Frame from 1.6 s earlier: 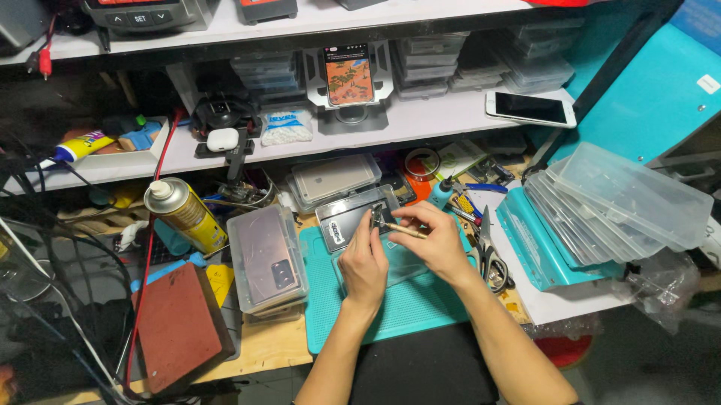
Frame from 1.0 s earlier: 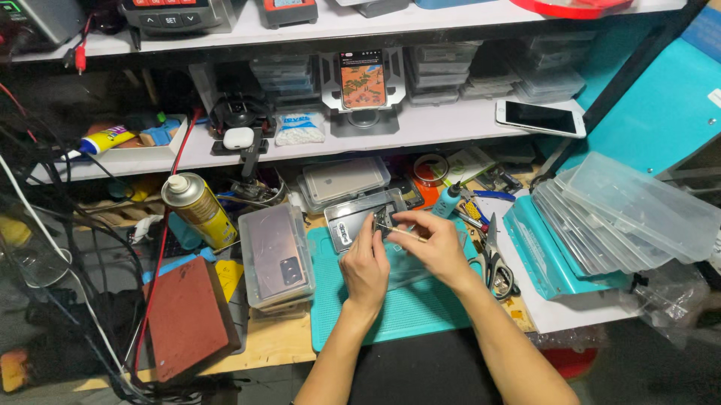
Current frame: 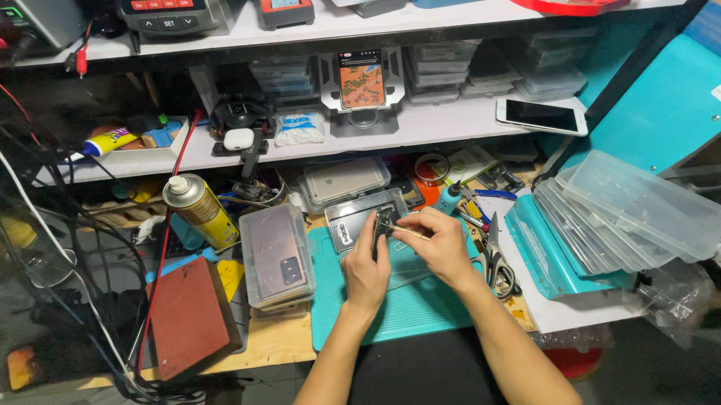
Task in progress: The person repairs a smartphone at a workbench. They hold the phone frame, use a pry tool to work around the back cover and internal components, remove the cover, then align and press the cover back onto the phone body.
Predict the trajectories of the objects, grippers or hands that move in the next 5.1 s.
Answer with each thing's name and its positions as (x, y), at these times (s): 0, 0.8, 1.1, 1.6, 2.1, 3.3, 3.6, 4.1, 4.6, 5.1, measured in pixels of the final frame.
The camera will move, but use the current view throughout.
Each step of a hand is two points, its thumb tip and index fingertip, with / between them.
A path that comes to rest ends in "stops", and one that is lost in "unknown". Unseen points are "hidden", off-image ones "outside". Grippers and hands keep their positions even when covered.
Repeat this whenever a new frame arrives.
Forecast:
opened black smartphone body: (382, 228) (318, 219) (313, 222) (353, 233) (358, 230) (358, 228) (358, 228) (358, 234) (363, 230) (362, 228)
thin metal pry tool: (408, 231) (408, 245) (404, 246) (409, 232) (397, 233) (400, 233) (400, 233) (419, 225) (407, 223) (404, 223)
left hand: (382, 236)/(371, 210) (321, 229)/(299, 207) (318, 234)/(276, 201) (366, 238)/(360, 225) (372, 234)/(363, 229) (371, 234)/(366, 232) (372, 235)/(367, 231) (360, 234)/(321, 203) (366, 230)/(351, 208) (366, 232)/(350, 209)
right hand: (397, 234)/(400, 225) (403, 252)/(404, 243) (400, 251)/(400, 243) (401, 235)/(399, 226) (395, 241)/(392, 230) (394, 240)/(393, 231) (393, 239)/(392, 231) (408, 227)/(407, 218) (398, 226)/(396, 217) (394, 226)/(391, 216)

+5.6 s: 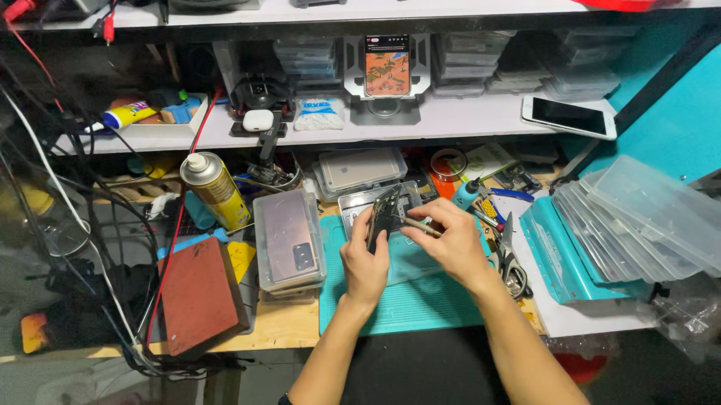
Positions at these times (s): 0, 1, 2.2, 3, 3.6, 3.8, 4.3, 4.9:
opened black smartphone body: (383, 220) (393, 217) (404, 213) (359, 216) (355, 229) (354, 230) (377, 229) (382, 230)
thin metal pry tool: (421, 226) (431, 215) (433, 223) (430, 239) (416, 239) (420, 235) stops
left hand: (384, 230)/(372, 206) (390, 228)/(384, 203) (400, 227)/(397, 201) (359, 223)/(344, 201) (349, 233)/(353, 203) (351, 234)/(363, 221) (393, 237)/(386, 224) (393, 233)/(390, 226)
right hand: (409, 230)/(414, 215) (423, 218)/(421, 212) (427, 224)/(429, 217) (421, 245)/(423, 236) (407, 245)/(409, 237) (410, 240)/(411, 232) stops

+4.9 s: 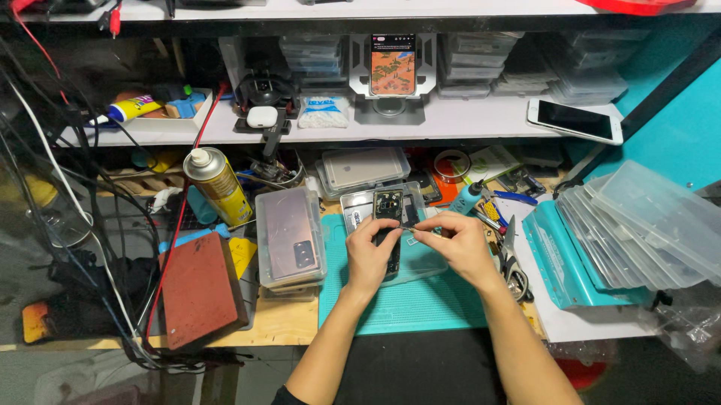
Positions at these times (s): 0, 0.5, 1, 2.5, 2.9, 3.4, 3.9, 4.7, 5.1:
opened black smartphone body: (388, 227) (390, 233) (389, 233) (398, 243) (396, 242) (399, 239) (404, 231) (413, 231) (410, 232)
thin metal pry tool: (426, 230) (427, 229) (427, 229) (450, 221) (449, 222) (451, 221) (451, 225) stops
left hand: (399, 230)/(396, 223) (397, 231)/(395, 227) (396, 230)/(394, 226) (401, 237)/(401, 233) (399, 237)/(400, 232) (404, 237)/(403, 234) (406, 241)/(405, 236) (408, 249)/(413, 243) (409, 247)/(410, 242)
right hand: (419, 237)/(419, 228) (420, 235)/(420, 227) (420, 238)/(419, 229) (442, 220)/(441, 210) (440, 222)/(438, 213) (443, 222)/(441, 213) (443, 223)/(444, 214) (444, 234)/(444, 228) (447, 230)/(443, 227)

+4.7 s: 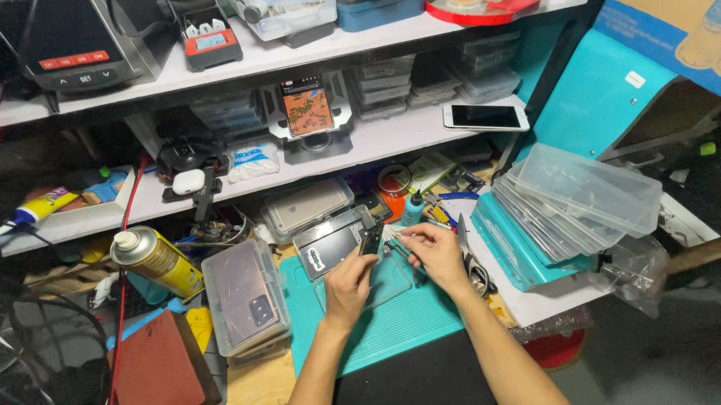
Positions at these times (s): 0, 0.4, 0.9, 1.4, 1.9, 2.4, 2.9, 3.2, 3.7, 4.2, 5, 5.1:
opened black smartphone body: (371, 245) (367, 247) (373, 243) (368, 244) (367, 245) (366, 242) (369, 240) (364, 240) (361, 240) (351, 239) (343, 237) (341, 236)
thin metal pry tool: (411, 237) (408, 235) (410, 235) (404, 233) (404, 235) (405, 230) (408, 227) (403, 227) (400, 224) (394, 227) (383, 221) (381, 219)
left hand: (370, 264)/(373, 257) (370, 262)/(369, 257) (372, 262)/(373, 255) (370, 261)/(371, 256) (369, 262)/(369, 257) (370, 259)/(370, 255) (370, 258)/(371, 253) (366, 256)/(367, 252) (365, 258)/(365, 254) (355, 255)/(355, 250) (352, 251)/(347, 247) (348, 250)/(344, 247)
right hand: (402, 241)/(401, 235) (404, 236)/(400, 234) (402, 239)/(404, 226) (404, 234)/(400, 232) (396, 239)/(399, 229) (401, 231)/(400, 228) (399, 232)/(404, 221) (393, 230)/(398, 220) (392, 233)/(395, 218) (384, 230)/(386, 227) (373, 226)/(375, 218) (372, 224)/(373, 218)

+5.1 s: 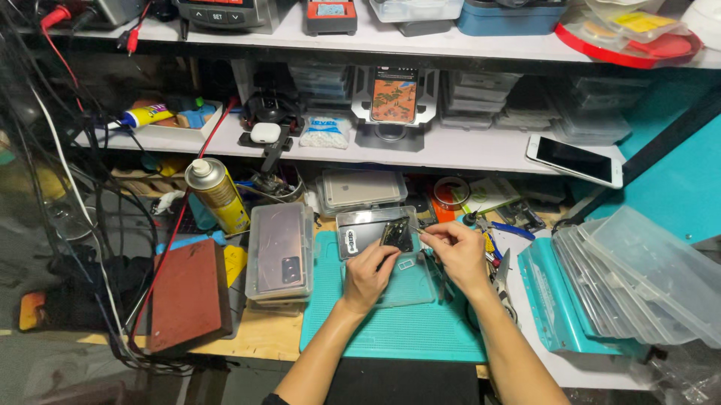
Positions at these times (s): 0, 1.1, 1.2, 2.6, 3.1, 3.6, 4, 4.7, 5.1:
opened black smartphone body: (394, 239) (380, 229) (380, 229) (366, 241) (373, 246) (377, 247) stops
thin metal pry tool: (435, 235) (417, 247) (417, 247) (441, 254) (434, 253) (426, 250) (423, 251) stops
left hand: (396, 253)/(393, 249) (387, 237)/(385, 234) (387, 237)/(385, 234) (366, 241)/(354, 216) (372, 246)/(362, 220) (376, 247)/(350, 205) (378, 249)/(356, 207) (379, 252)/(365, 212) (379, 256)/(366, 219)
right hand: (425, 237)/(427, 232) (408, 250)/(410, 241) (408, 251)/(410, 241) (429, 252)/(432, 242) (423, 252)/(425, 241) (419, 252)/(417, 241) (416, 251)/(414, 241) (415, 251)/(413, 241) (410, 256)/(416, 245)

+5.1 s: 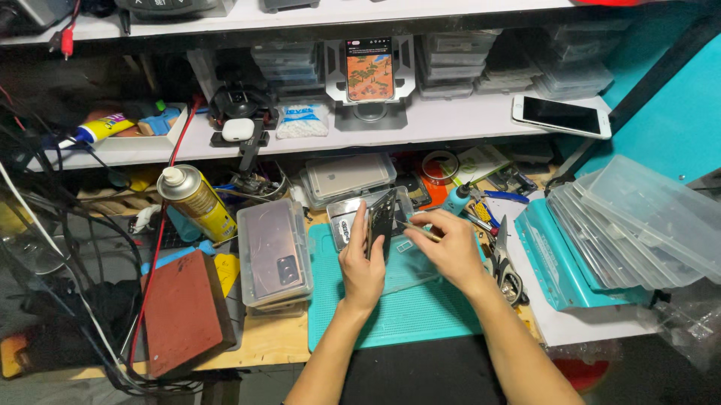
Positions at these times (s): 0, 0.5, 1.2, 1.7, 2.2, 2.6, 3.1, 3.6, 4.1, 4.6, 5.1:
opened black smartphone body: (381, 226) (385, 226) (384, 221) (385, 221) (386, 216) (386, 215) (380, 216) (379, 219) (381, 218) (342, 218) (338, 227)
thin metal pry tool: (420, 231) (419, 229) (418, 224) (411, 223) (422, 225) (422, 225) (419, 223) (419, 227) (421, 224) (429, 236) (410, 241)
left hand: (379, 237)/(361, 202) (384, 241)/(375, 219) (383, 236)/(376, 213) (384, 233)/(378, 210) (384, 230)/(379, 208) (385, 231)/(377, 208) (381, 229)/(371, 207) (379, 233)/(372, 212) (381, 230)/(373, 209) (344, 221)/(330, 205) (336, 230)/(291, 205)
right hand: (411, 233)/(414, 221) (415, 231)/(414, 223) (414, 227)/(413, 219) (417, 222)/(415, 217) (412, 229)/(418, 214) (413, 228)/(419, 215) (411, 219)/(415, 212) (406, 225)/(412, 211) (408, 225)/(412, 217) (421, 244)/(422, 236) (401, 246)/(402, 238)

